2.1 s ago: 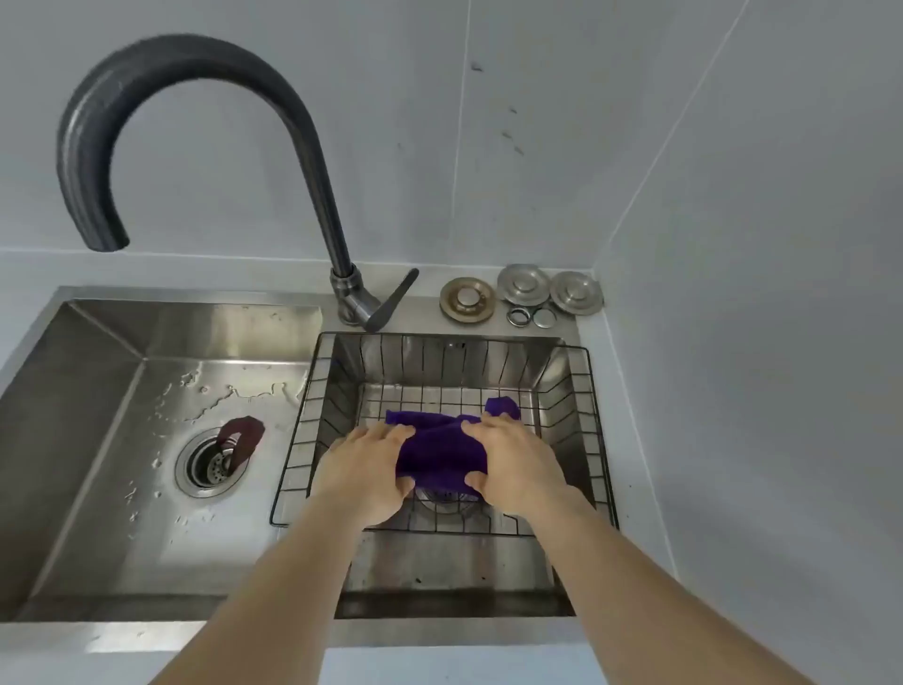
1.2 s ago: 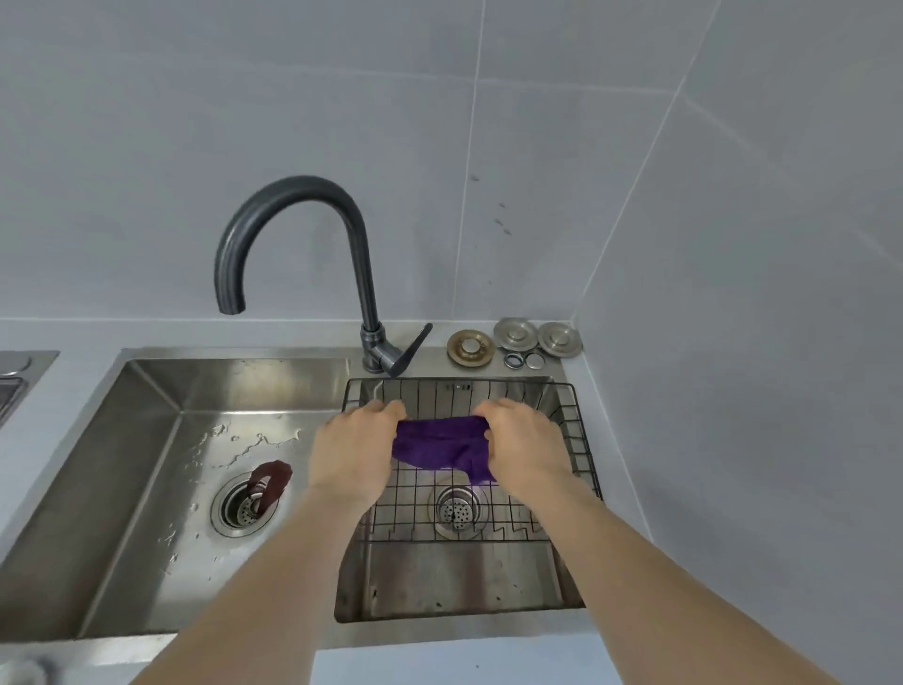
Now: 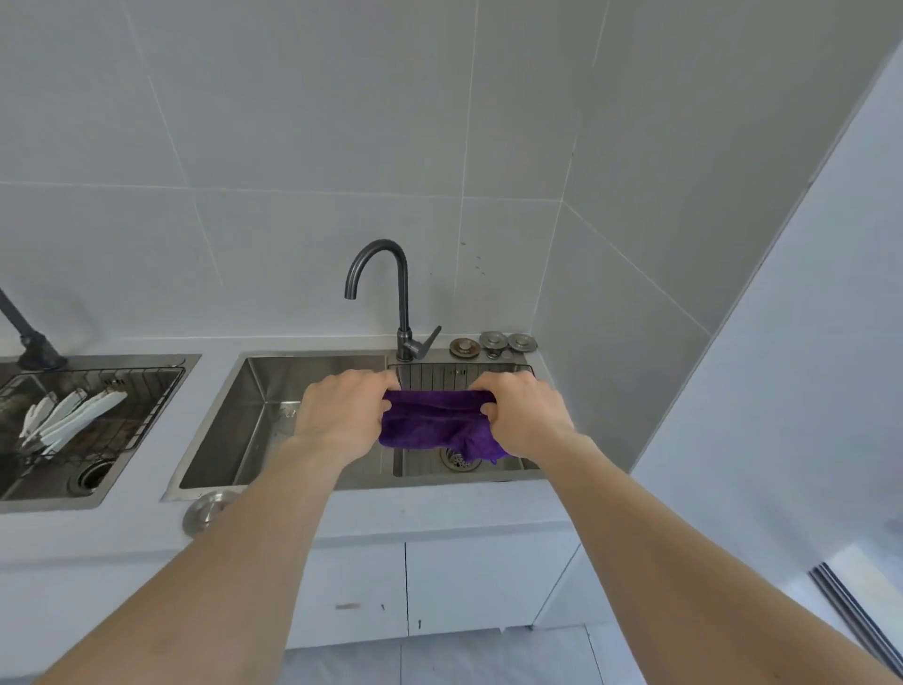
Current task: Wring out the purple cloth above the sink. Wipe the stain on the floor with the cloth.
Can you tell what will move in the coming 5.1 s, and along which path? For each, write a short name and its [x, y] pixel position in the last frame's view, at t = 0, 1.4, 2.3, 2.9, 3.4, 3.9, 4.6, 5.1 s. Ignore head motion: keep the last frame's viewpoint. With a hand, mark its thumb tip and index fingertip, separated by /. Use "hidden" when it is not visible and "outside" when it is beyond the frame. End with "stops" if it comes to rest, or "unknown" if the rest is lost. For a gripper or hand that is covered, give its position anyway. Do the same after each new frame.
purple cloth: [439, 422] outside outside outside outside outside outside outside
left hand: [383, 390]/[397, 388] outside outside outside outside outside stops
right hand: [491, 399]/[470, 391] outside outside outside outside outside outside outside

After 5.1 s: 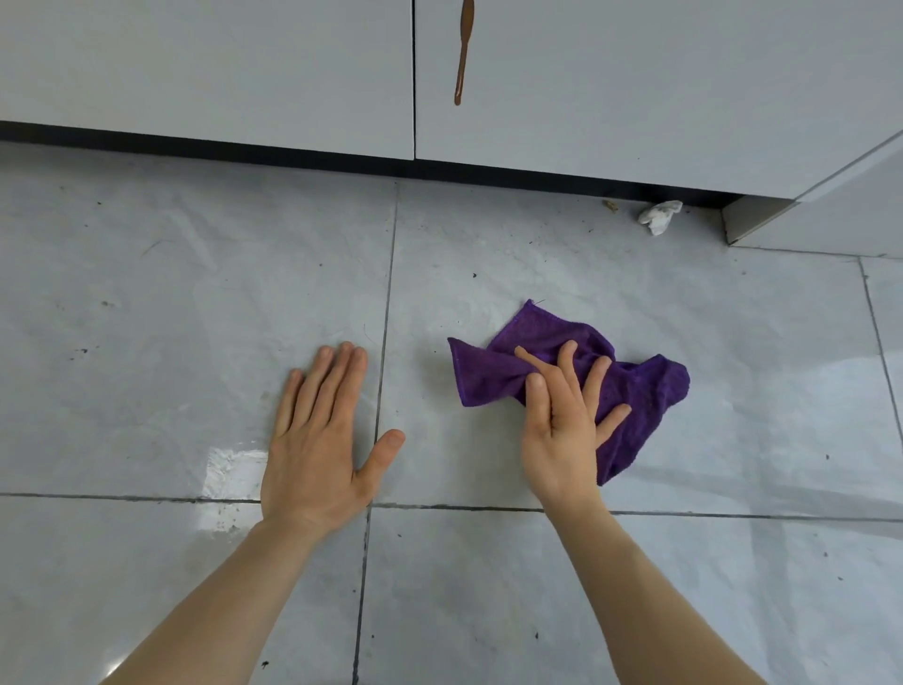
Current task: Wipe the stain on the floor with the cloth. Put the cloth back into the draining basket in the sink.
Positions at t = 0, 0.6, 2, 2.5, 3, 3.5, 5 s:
purple cloth: [567, 384] [448, 418] [454, 350] [496, 436] [495, 460] [504, 500] hidden
left hand: [394, 422]/[355, 353] [381, 413]/[340, 346] [373, 402]/[346, 341] [418, 463]/[433, 405] [442, 512]/[464, 479] [420, 568]/[460, 553] unknown
right hand: [539, 374]/[519, 348] [382, 472]/[373, 422] [385, 394]/[388, 339] [448, 504]/[458, 439] [515, 549]/[509, 486] [584, 617]/[527, 556] unknown

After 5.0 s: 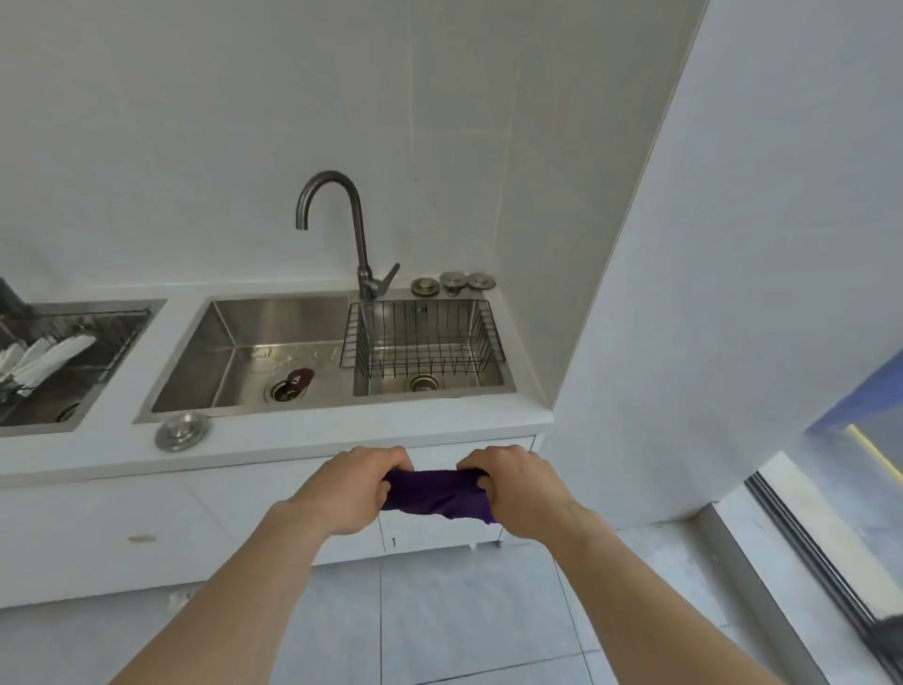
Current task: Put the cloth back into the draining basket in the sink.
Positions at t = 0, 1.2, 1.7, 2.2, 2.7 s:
purple cloth: [437, 493] [418, 319] [438, 285] [431, 302] [432, 338]
left hand: [377, 484]/[409, 483] [370, 302]/[395, 299] [403, 280]/[420, 276] [404, 303]/[418, 297] [406, 348]/[416, 345]
right hand: [495, 481]/[460, 480] [462, 291]/[434, 291] [467, 269]/[448, 268] [454, 304]/[441, 292] [450, 344]/[440, 340]

